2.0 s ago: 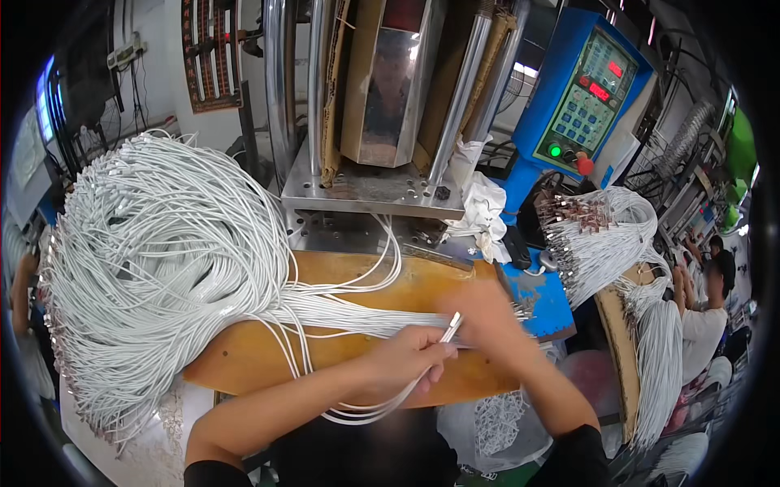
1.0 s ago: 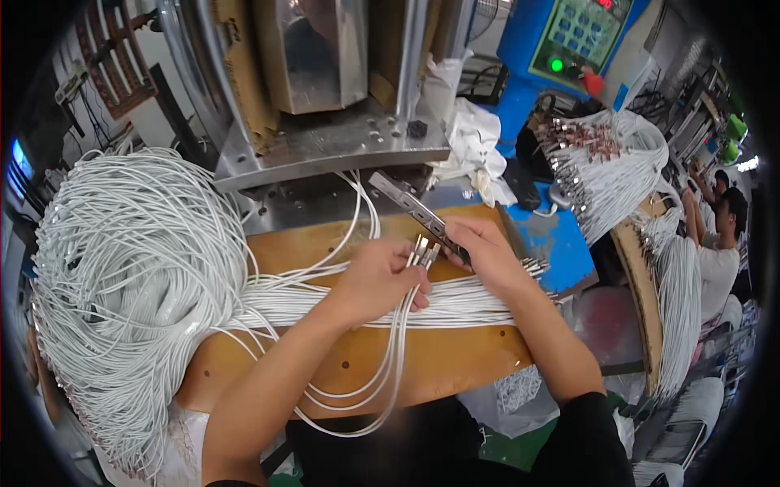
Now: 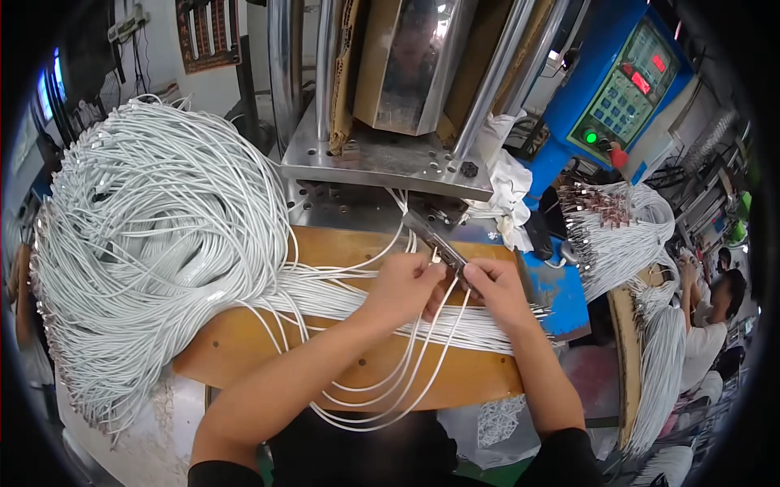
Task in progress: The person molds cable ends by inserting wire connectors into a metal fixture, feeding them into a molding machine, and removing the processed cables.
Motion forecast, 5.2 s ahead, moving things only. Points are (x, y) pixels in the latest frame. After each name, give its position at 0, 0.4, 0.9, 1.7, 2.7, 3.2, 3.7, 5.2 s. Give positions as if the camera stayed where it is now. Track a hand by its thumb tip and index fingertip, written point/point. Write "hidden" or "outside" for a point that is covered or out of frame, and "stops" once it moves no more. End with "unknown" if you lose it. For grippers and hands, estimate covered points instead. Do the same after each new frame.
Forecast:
metal fixture bar: (439, 245) (438, 260) (447, 260) (448, 269) (460, 278) (460, 278) (460, 278) hidden
metal fixture bar: hidden hidden hidden hidden (417, 178) (441, 229) (461, 243) (461, 243)
bunch of white cables: (402, 235) (402, 235) (402, 235) (402, 235) (415, 226) (179, 161) hidden hidden
bunch of white cables: (417, 359) (417, 367) (419, 362) (423, 354) (417, 363) (417, 363) (421, 363) (396, 245)
white plastic runner: hidden hidden hidden hidden (424, 191) (449, 244) hidden hidden
left hand: (446, 271)/(441, 290) (448, 274)/(441, 297) (430, 274)/(427, 286) (405, 206)/(408, 215) (430, 232)/(432, 249) (149, 162)/(136, 194) (371, 262)/(367, 237) (370, 185)/(375, 167)
right hand: (466, 271)/(456, 278) (458, 286)/(454, 278) (460, 288)/(460, 279) (468, 278)/(467, 277) (448, 185)/(449, 182) (468, 246)/(475, 242) (512, 305)/(515, 290) (394, 190)/(392, 172)

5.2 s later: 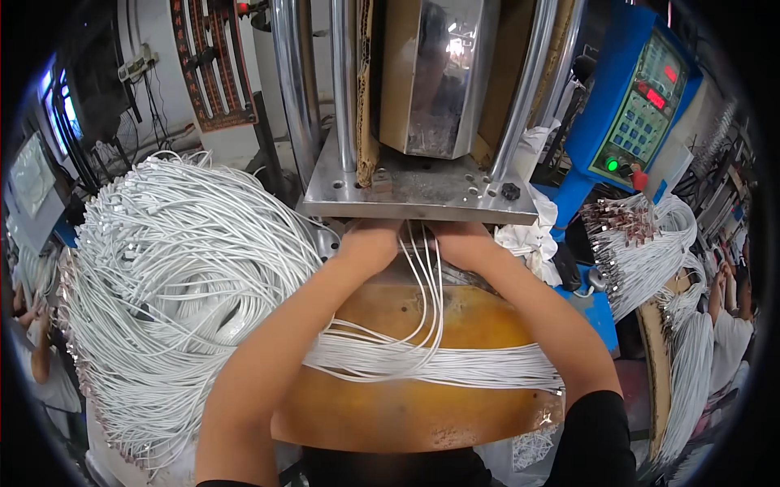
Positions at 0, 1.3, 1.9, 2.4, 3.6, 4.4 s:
bunch of white cables: (430, 298) (423, 280) stops
bunch of white cables: hidden hidden hidden hidden (469, 342) (477, 387)
left hand: (399, 232)/(403, 213) (312, 433)/(320, 398) (313, 428)/(326, 395) (351, 446)/(358, 404) (420, 350)/(413, 342) (439, 445)/(423, 445)
right hand: (424, 235)/(420, 217) (500, 431)/(495, 392) (497, 424)/(493, 387) (488, 433)/(493, 388) (528, 353)/(534, 344) (521, 359)/(517, 349)

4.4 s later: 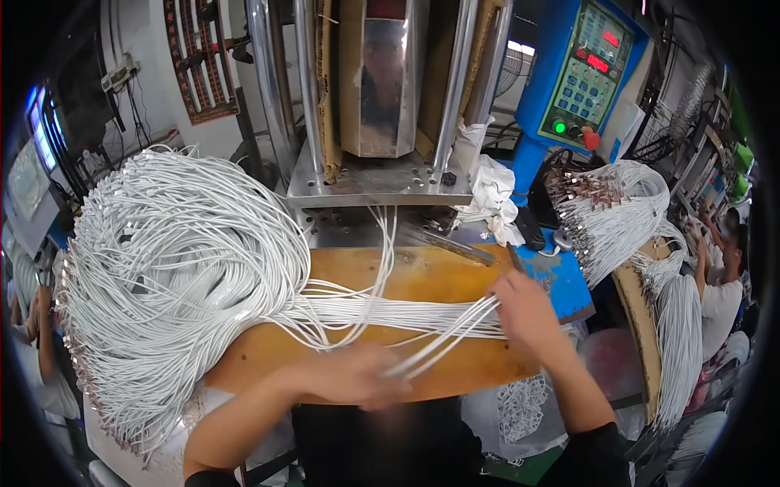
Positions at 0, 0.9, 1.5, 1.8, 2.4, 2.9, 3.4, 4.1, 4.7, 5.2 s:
metal fixture bar: (456, 247) (447, 249) (424, 247) (430, 252) (434, 265) (437, 259) (431, 265) (444, 267) (454, 286) (454, 286)
bunch of white cables: (385, 262) (385, 262) (385, 262) (385, 262) (385, 262) (385, 262) (385, 262) (385, 262) (370, 223) (363, 297)
bunch of white cables: (445, 337) (408, 357) (410, 367) (416, 363) (423, 363) (425, 359) (419, 360) (425, 354) (430, 358) (430, 358)
left hand: (412, 394)/(398, 397) (437, 268)/(442, 269) (438, 295)/(444, 289) (440, 284)/(441, 290) (439, 283)/(436, 298) (435, 279)/(433, 294) (420, 276)/(417, 287) (420, 265)/(416, 272) (394, 218)/(403, 224) (399, 312)/(398, 326)
right hand: (488, 312)/(483, 302) (453, 269)/(440, 262) (452, 266)/(441, 265) (454, 268)/(440, 264) (453, 288)/(451, 279) (456, 282)/(454, 279) (448, 293)/(447, 285) (455, 286)/(460, 284) (423, 186)/(425, 167) (427, 247)/(446, 244)

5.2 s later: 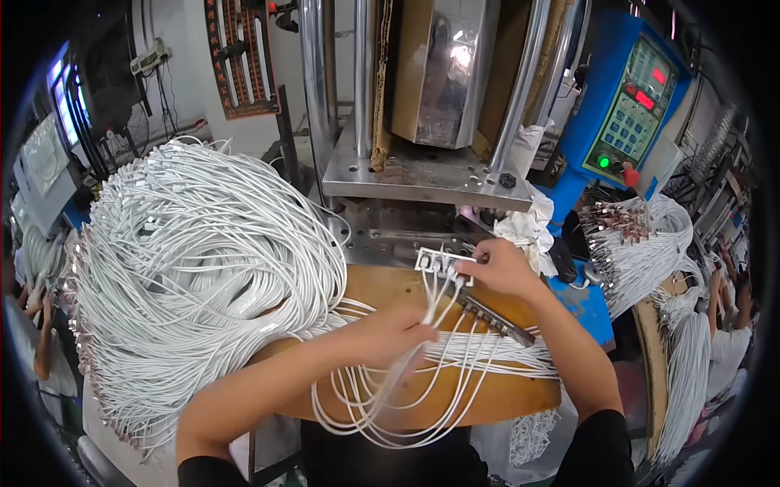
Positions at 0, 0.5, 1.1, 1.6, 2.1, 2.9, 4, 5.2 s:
metal fixture bar: (448, 258) (469, 256) (482, 266) stops
metal fixture bar: (495, 318) (495, 318) (474, 288) hidden hidden hidden hidden hidden
bunch of white cables: (461, 384) (461, 384) (467, 370) (431, 291) (437, 289) (437, 270) stops
white plastic runner: (444, 261) (470, 267) hidden hidden hidden hidden hidden hidden
left hand: (434, 338)/(430, 351) (372, 303)/(361, 292) (490, 361)/(481, 336) (438, 245)/(427, 247) (423, 235)/(415, 204) (309, 416)/(322, 382) (518, 356)/(511, 323) (399, 330)/(393, 332)
right hand: (463, 271)/(481, 269) (486, 271)/(488, 262) (512, 299)/(517, 296) (467, 193)/(467, 182) (435, 236)/(430, 220) (506, 417)/(502, 378) (485, 378)/(490, 328) (518, 332)/(513, 318)

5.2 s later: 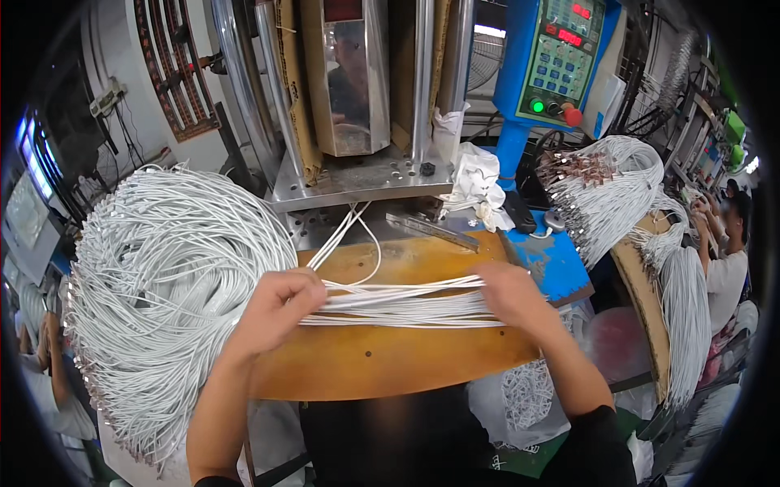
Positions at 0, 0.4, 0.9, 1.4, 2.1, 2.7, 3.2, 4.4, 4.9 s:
metal fixture bar: (433, 231) (433, 231) (429, 229) (430, 242) (411, 251) (415, 262) (430, 253) (439, 267) (439, 267)
bunch of white cables: (347, 240) (347, 240) (347, 240) (347, 240) (347, 240) (347, 240) (347, 240) (371, 245) (356, 238)
bunch of white cables: (402, 290) (438, 359) (398, 349) (411, 350) (414, 349) (416, 352) (424, 345) stops
left hand: (344, 299)/(343, 303) (460, 319)/(469, 323) (422, 259)/(430, 271) (429, 284)/(429, 291) (424, 281)/(426, 293) (423, 276)/(424, 297) (414, 270)/(420, 284) (369, 218)/(379, 222) (374, 213)/(389, 217)
right hand: (483, 291)/(476, 277) (463, 276)/(448, 261) (464, 251)/(453, 231) (449, 251)/(446, 264) (439, 263)/(432, 270) (434, 281)/(430, 268) (442, 272)/(438, 265) (433, 202)/(433, 191) (403, 175)/(406, 158)

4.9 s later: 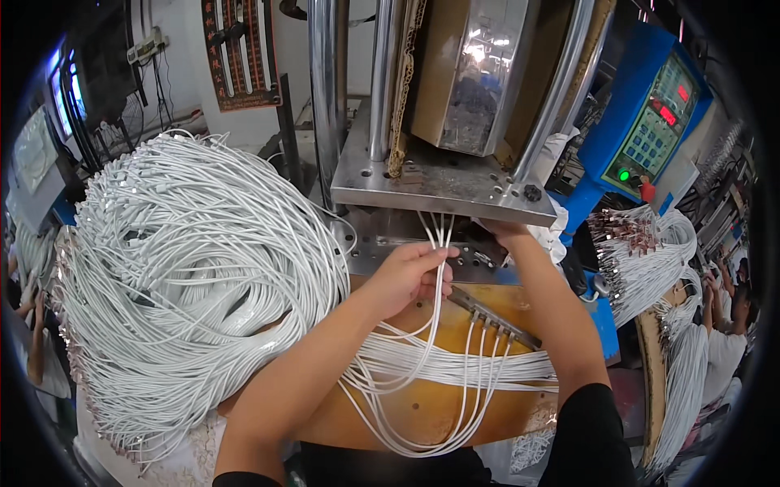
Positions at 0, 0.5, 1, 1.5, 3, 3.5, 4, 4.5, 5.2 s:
metal fixture bar: (494, 318) (494, 318) (488, 314) (474, 224) hidden hidden hidden hidden hidden
metal fixture bar: hidden (471, 264) (505, 283) stops
bunch of white cables: (438, 286) (337, 363) hidden hidden hidden hidden hidden hidden hidden
bunch of white cables: (475, 396) (475, 396) (470, 394) (460, 327) (447, 292) (447, 292) (447, 292) (450, 303) (425, 280)
white plastic runner: hidden (486, 251) (492, 283) (492, 283) (492, 283) (492, 283) (492, 283) (570, 340) hidden
left hand: (444, 249)/(457, 255) (311, 321)/(317, 320) (448, 363)/(442, 326) (484, 315)/(465, 312) (328, 439)/(331, 393) (308, 432)/(320, 395) (382, 457)/(393, 413) (459, 370)/(443, 330) (427, 339)/(412, 338)
right hand: (465, 204)/(471, 186) (498, 263)/(508, 267) (526, 335)/(529, 321) (499, 224)/(491, 213) (506, 432)/(520, 383) (509, 425)/(520, 386) (492, 427)/(503, 375) (572, 339)/(580, 337) (539, 339)/(541, 324)

